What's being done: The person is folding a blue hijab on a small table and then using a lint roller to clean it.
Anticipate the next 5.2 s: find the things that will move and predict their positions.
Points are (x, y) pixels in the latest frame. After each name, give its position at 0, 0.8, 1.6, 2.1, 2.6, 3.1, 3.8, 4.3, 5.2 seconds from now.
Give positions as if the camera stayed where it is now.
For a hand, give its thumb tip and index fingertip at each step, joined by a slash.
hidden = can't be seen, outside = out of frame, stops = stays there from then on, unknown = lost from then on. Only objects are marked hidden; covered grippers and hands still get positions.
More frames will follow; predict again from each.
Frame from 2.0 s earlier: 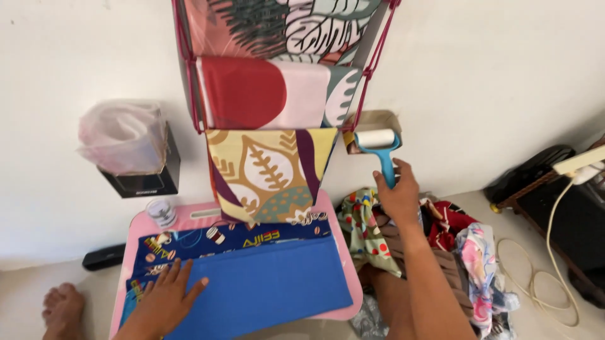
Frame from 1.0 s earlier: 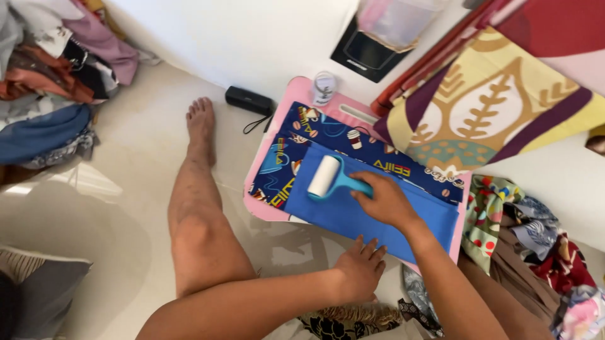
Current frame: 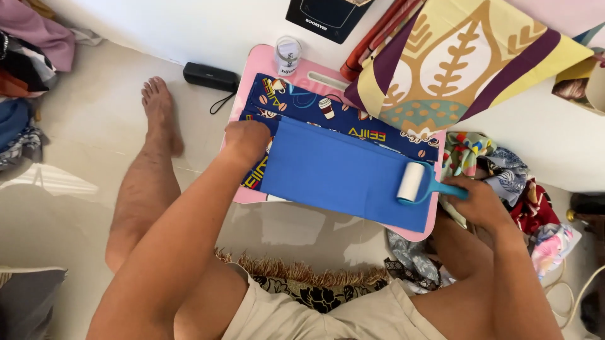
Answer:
blue lint roller: (425, 184) (326, 179) (256, 164) (364, 185) (424, 194) (436, 193) (418, 216) (416, 225) (383, 195)
left hand: (252, 137)/(256, 143) (249, 144)/(253, 145) (264, 129)/(263, 128) (266, 138)/(259, 137) (253, 145)/(252, 143) (242, 161)/(244, 146) (242, 161)/(244, 144) (350, 246)/(373, 226) (319, 245)/(339, 224)
right hand: (449, 199)/(444, 183) (350, 192)/(342, 176) (272, 177)/(265, 159) (387, 201)/(384, 185) (445, 210)/(442, 194) (457, 208)/(455, 194) (439, 231)/(434, 218) (417, 246)/(422, 231) (384, 213)/(389, 200)

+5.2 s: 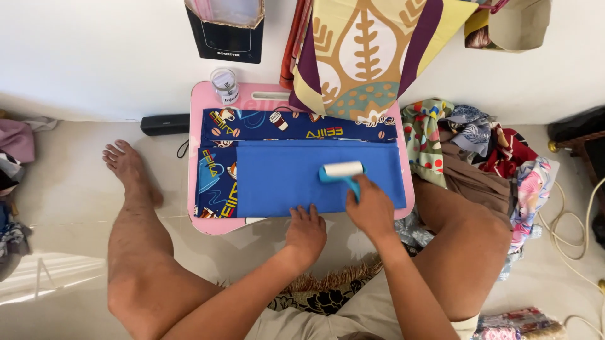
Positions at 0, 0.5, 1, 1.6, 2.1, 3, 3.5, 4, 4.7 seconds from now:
blue lint roller: (345, 178) (323, 197) (300, 179) (262, 176) (228, 137) (370, 157) (230, 171) (376, 170) (255, 196)
left hand: (304, 242)/(318, 217) (299, 237)/(304, 217) (254, 193)/(247, 188) (199, 159)/(181, 147) (217, 163)/(211, 162) (225, 162)/(213, 160) (219, 150)/(207, 146) (215, 153)/(210, 154) (210, 143)/(207, 140)
right hand: (350, 193)/(352, 180) (329, 210)/(332, 196) (303, 199)/(307, 184) (266, 193)/(272, 178) (244, 152)/(244, 135) (393, 162)/(387, 150) (252, 174)/(243, 163) (398, 174)/(392, 162) (273, 212)/(272, 196)

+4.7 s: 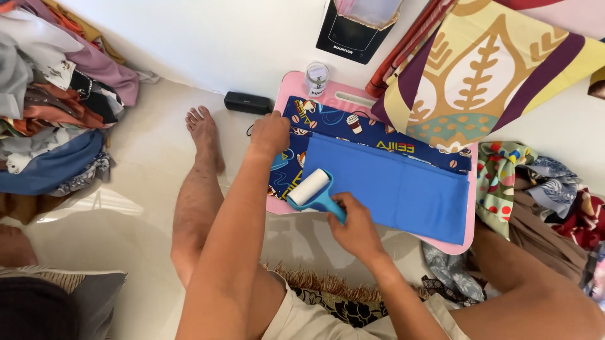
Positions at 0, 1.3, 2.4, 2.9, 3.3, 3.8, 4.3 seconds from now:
blue lint roller: (317, 195) (301, 149) (329, 155) (470, 201) (346, 198) (443, 220) (331, 192)
left hand: (284, 135)/(281, 131) (280, 116)/(269, 102) (294, 158)/(295, 164) (287, 166)/(285, 164) (277, 176)/(278, 168) (272, 180)/(278, 163) (263, 161)/(255, 156)
right hand: (330, 215)/(333, 200) (297, 167)/(306, 155) (347, 164)/(342, 152) (493, 213)/(487, 197) (369, 209)/(361, 196) (463, 233)/(458, 218) (341, 211)/(339, 194)

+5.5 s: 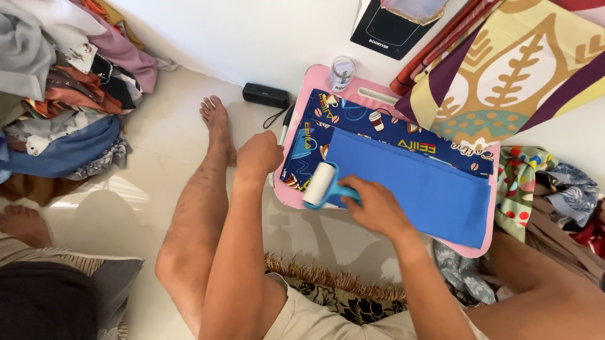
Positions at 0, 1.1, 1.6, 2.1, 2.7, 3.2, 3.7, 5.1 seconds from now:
blue lint roller: (331, 187) (404, 173) (458, 207) (475, 232) (474, 229) (497, 236) outside outside
left hand: (278, 149)/(269, 149) (301, 173)/(296, 162) (293, 172)/(290, 158) (291, 166)/(286, 156) (300, 140)/(301, 125) (290, 137)/(287, 131) (296, 140)/(295, 125) (303, 130)/(299, 110)
right hand: (346, 202)/(339, 187) (425, 182)/(419, 172) (480, 223)/(474, 208) (494, 244)/(488, 231) (496, 242)/(487, 229) (520, 247)/(510, 234) outside (540, 187)/(541, 179)

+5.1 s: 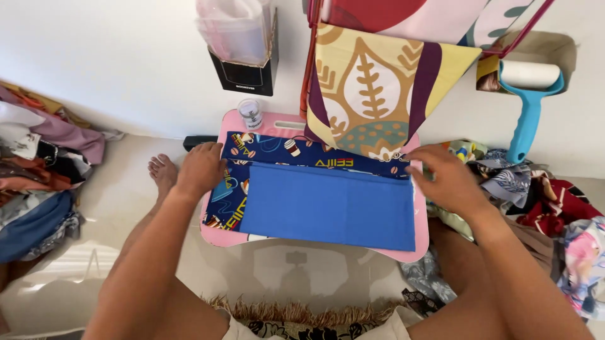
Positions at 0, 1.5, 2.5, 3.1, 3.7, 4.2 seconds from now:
left hand: (225, 162)/(219, 146) (266, 164)/(245, 148) (217, 146)/(222, 141) (213, 204)/(218, 198) (208, 167)/(211, 160) (209, 182)/(210, 176)
right hand: (412, 169)/(410, 162) (412, 163)/(408, 158) (435, 164)/(427, 155) (421, 220)/(413, 212) (436, 177)/(436, 170) (425, 195)/(425, 189)

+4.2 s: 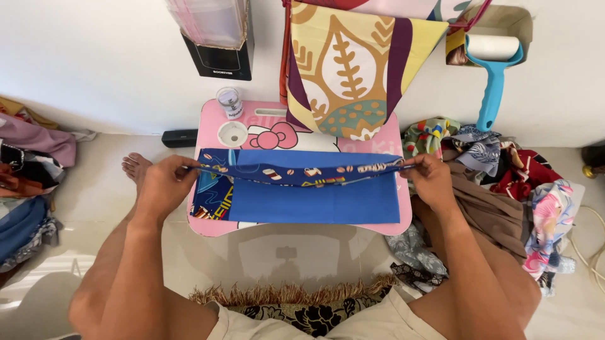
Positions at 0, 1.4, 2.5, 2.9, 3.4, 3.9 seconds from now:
blue hijab with coffee print: (298, 186) (296, 189) (300, 187) (298, 185) (295, 170) (295, 179)
left hand: (191, 173)/(192, 167) (193, 198)/(196, 191) (198, 208)/(200, 205) (194, 164)/(195, 160) (204, 126)/(203, 122) (198, 153)/(200, 142)
right hand: (406, 170)/(405, 164) (404, 187)/(405, 179) (393, 211)/(391, 206) (396, 173)/(395, 171) (395, 133)/(398, 128) (385, 154)/(385, 147)

